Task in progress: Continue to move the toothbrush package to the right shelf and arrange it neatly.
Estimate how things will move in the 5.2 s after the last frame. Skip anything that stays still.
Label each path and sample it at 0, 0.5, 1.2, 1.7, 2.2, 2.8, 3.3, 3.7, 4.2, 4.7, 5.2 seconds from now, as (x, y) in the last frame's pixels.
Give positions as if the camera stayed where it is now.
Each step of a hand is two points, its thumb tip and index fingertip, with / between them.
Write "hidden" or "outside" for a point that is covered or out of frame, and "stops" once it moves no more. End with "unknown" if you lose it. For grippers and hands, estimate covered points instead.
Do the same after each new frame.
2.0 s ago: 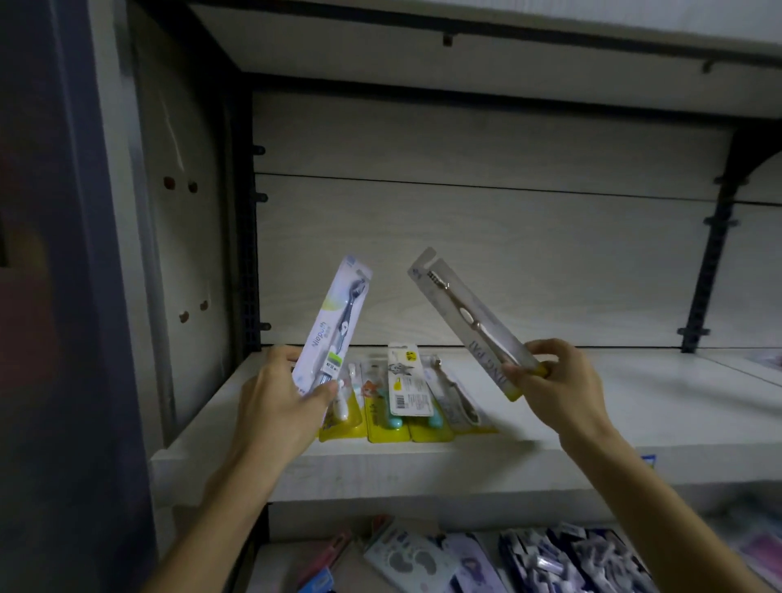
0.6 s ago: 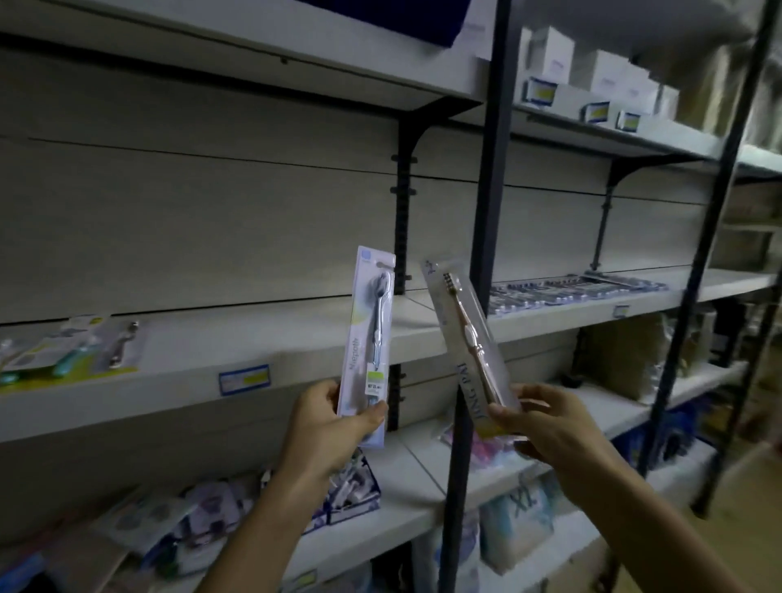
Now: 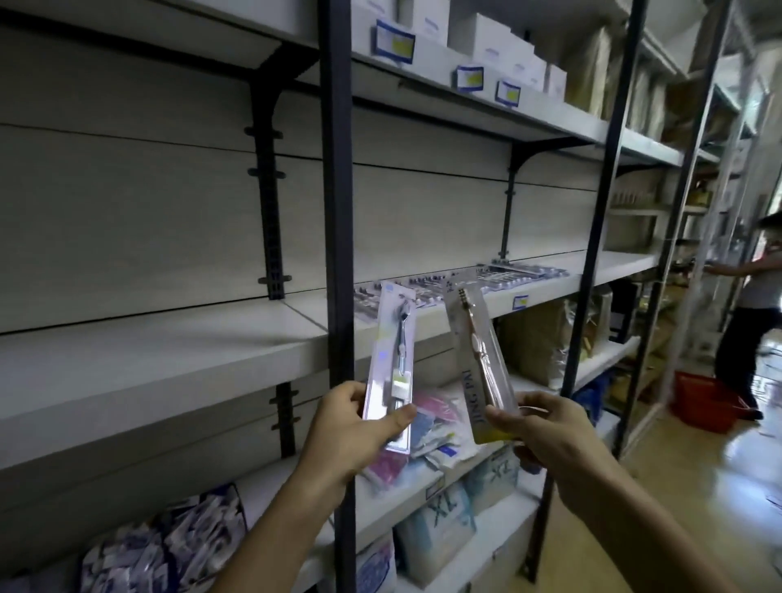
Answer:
lavender pack with dark blue toothbrush: (391, 364) (427, 300) (445, 273) (434, 279) (433, 284) (432, 288) stops
JING PAI brown toothbrush pack: (480, 362) (498, 302) (485, 261) (474, 257) (468, 256) (459, 257) (459, 257) (456, 257) (455, 258) (455, 257) (455, 270)
left hand: (413, 412)/(393, 400) (446, 320)/(439, 310) (476, 269)/(445, 272) (463, 272)/(432, 273) (436, 270)/(431, 278) (430, 281)/(427, 289) (432, 279)/(425, 285) (425, 281)/(422, 294) (429, 280)/(419, 292) (442, 276)/(430, 275) (455, 288)/(440, 284)
right hand: (485, 413)/(496, 401) (503, 325)/(513, 321) (504, 275)/(507, 272) (495, 268)/(496, 265) (487, 265)/(490, 262) (481, 266)/(482, 264) (481, 265)/(483, 262) (479, 266)/(479, 263) (478, 266)/(479, 264) (485, 267)/(483, 262) (493, 279)/(490, 270)

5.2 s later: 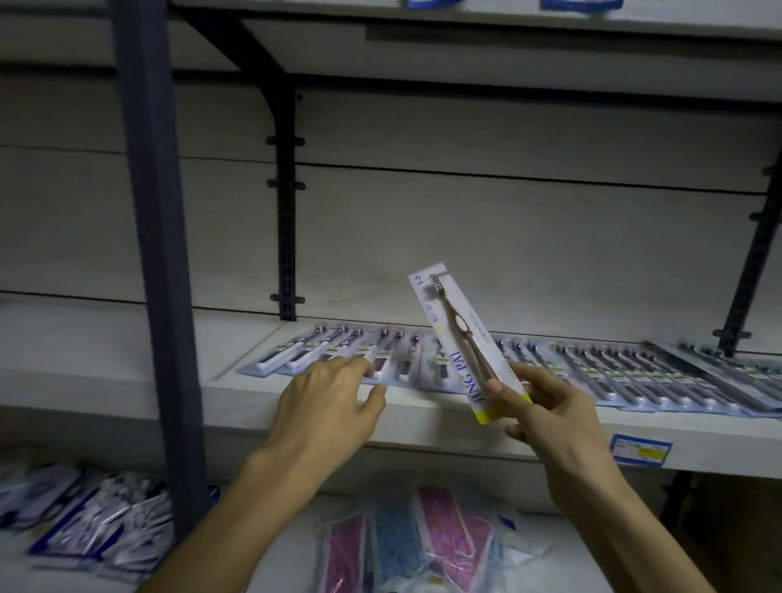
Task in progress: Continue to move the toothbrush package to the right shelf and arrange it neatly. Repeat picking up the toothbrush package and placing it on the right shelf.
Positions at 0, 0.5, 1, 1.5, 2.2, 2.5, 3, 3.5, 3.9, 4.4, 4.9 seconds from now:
JING PAI brown toothbrush pack: (467, 341) (284, 372) (26, 362) (75, 314) (185, 327) (199, 333) stops
left hand: (382, 375)/(376, 360) (95, 451)/(111, 428) outside outside (72, 293)/(92, 287) (81, 300)/(99, 294) (31, 312)/(51, 304) outside outside outside outside
right hand: (487, 382)/(497, 362) (219, 489)/(262, 455) outside (14, 349)/(31, 335) (148, 330)/(162, 337) (166, 334)/(184, 349) (117, 314)/(149, 301) outside/(9, 291) outside outside outside

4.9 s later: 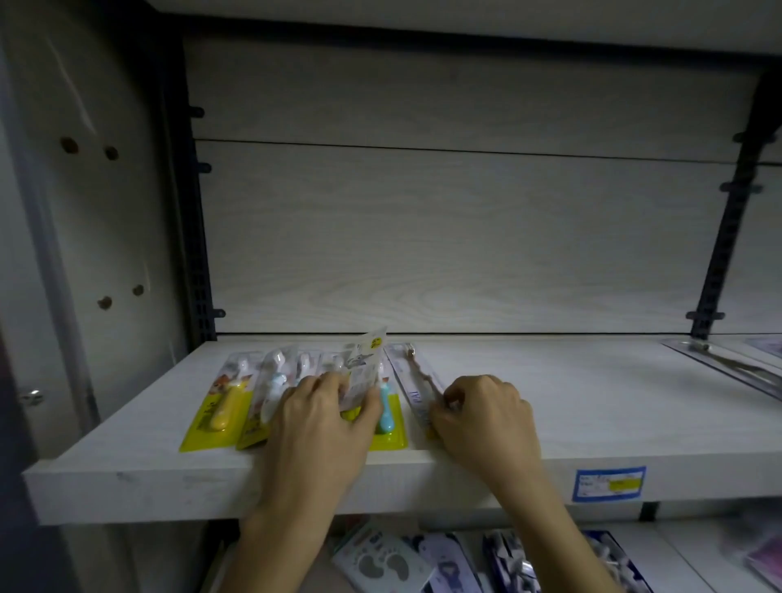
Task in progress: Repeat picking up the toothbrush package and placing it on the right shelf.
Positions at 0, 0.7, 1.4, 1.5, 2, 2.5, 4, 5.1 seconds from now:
JING PAI brown toothbrush pack: (419, 384) (431, 376) (629, 378) (656, 379) (715, 368) (717, 360) (717, 381) (703, 372)
yellow children's toothbrush pack: (364, 367) (352, 353) (549, 365) (584, 361) (649, 360) (652, 356) (669, 383) (672, 375)
left hand: (378, 378)/(352, 383) (334, 353)/(330, 359) (514, 362)/(526, 375) (553, 365)/(566, 377) (687, 374)/(677, 381) (688, 368)/(687, 370) (716, 385)/(692, 382) (421, 386)/(409, 370)
right hand: (441, 394)/(446, 400) (450, 388)/(460, 386) (666, 374)/(677, 389) (699, 374)/(712, 391) outside outside/(777, 374) outside (489, 365)/(489, 345)

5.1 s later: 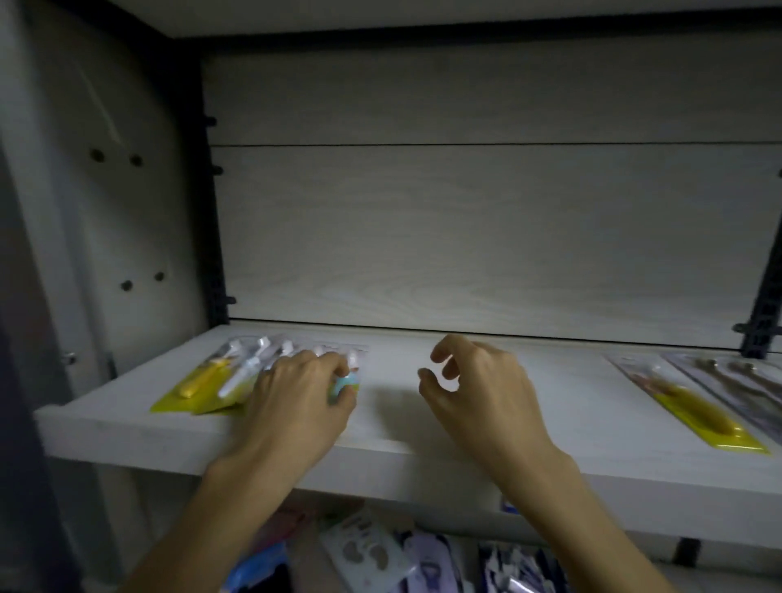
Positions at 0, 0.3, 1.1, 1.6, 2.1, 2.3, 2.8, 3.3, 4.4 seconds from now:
yellow children's toothbrush pack: (198, 375) (198, 375) (212, 365) (235, 343) (393, 346) (474, 351) (628, 385) (679, 402) (632, 389)
teal children's toothbrush pack: (346, 378) (346, 378) (334, 382) (374, 364) (521, 378) (612, 376) (779, 381) outside (578, 388)
left hand: (354, 375)/(351, 359) (275, 371)/(276, 360) (206, 370)/(181, 388) (214, 347)/(204, 365) (381, 356)/(367, 375) (474, 358)/(455, 372) (652, 383)/(613, 397) (728, 400)/(664, 413) (505, 362)/(485, 362)
right hand: (419, 359)/(429, 341) (321, 373)/(347, 362) (320, 378)/(334, 392) (371, 368)/(385, 387) (547, 393)/(560, 424) (650, 393)/(664, 420) outside outside (588, 381)/(609, 390)

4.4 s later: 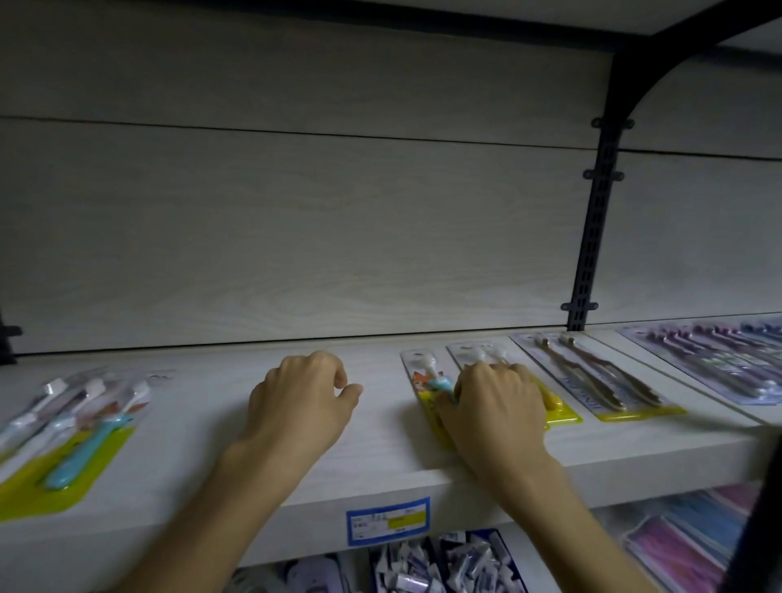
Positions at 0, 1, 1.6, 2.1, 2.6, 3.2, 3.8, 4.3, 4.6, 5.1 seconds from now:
teal children's toothbrush pack: (83, 450) hidden (80, 441) (125, 425) (310, 385) (386, 392) (410, 393) (417, 403) stops
white children's toothbrush pack: (43, 438) (43, 438) (44, 432) (62, 424) (195, 377) (299, 372) (333, 369) (362, 386) (358, 390) (355, 399)
left hand: (362, 373)/(344, 374) (209, 394)/(202, 377) (28, 420)/(11, 434) (51, 412)/outside (170, 376)/(118, 412) (281, 378)/(251, 402) (322, 366)/(292, 392) (365, 378)/(341, 399) (367, 388)/(343, 399) (325, 386)/(304, 377)
right hand: (442, 380)/(462, 386) (313, 374)/(324, 349) (11, 442)/(90, 433) (117, 418)/(139, 421) (316, 383)/(338, 395) (409, 391)/(421, 404) (410, 381)/(434, 392) (455, 384)/(468, 395) (462, 381)/(467, 385) (411, 374)/(419, 371)

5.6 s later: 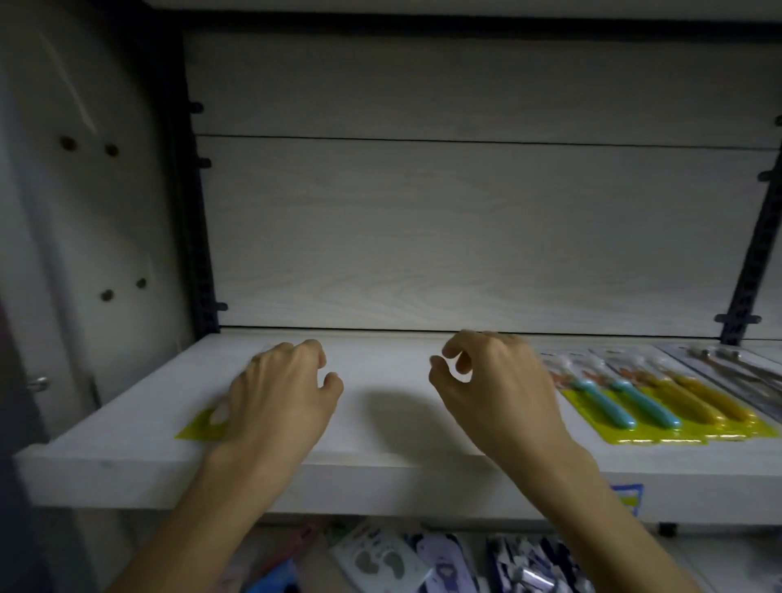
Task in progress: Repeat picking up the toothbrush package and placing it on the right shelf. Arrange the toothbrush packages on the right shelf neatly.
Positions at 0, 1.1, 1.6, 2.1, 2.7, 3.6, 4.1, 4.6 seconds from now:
white children's toothbrush pack: (214, 418) (349, 368) (479, 376) (496, 386) (483, 392) (483, 392) hidden hidden
left hand: (335, 356)/(323, 341) (352, 361)/(325, 377) (480, 369)/(457, 381) (510, 371)/(480, 383) (534, 367)/(516, 353) outside outside outside
right hand: (431, 348)/(439, 336) (458, 381)/(468, 380) (611, 383)/(608, 384) (628, 384)/(623, 378) (640, 385)/(631, 361) outside unknown

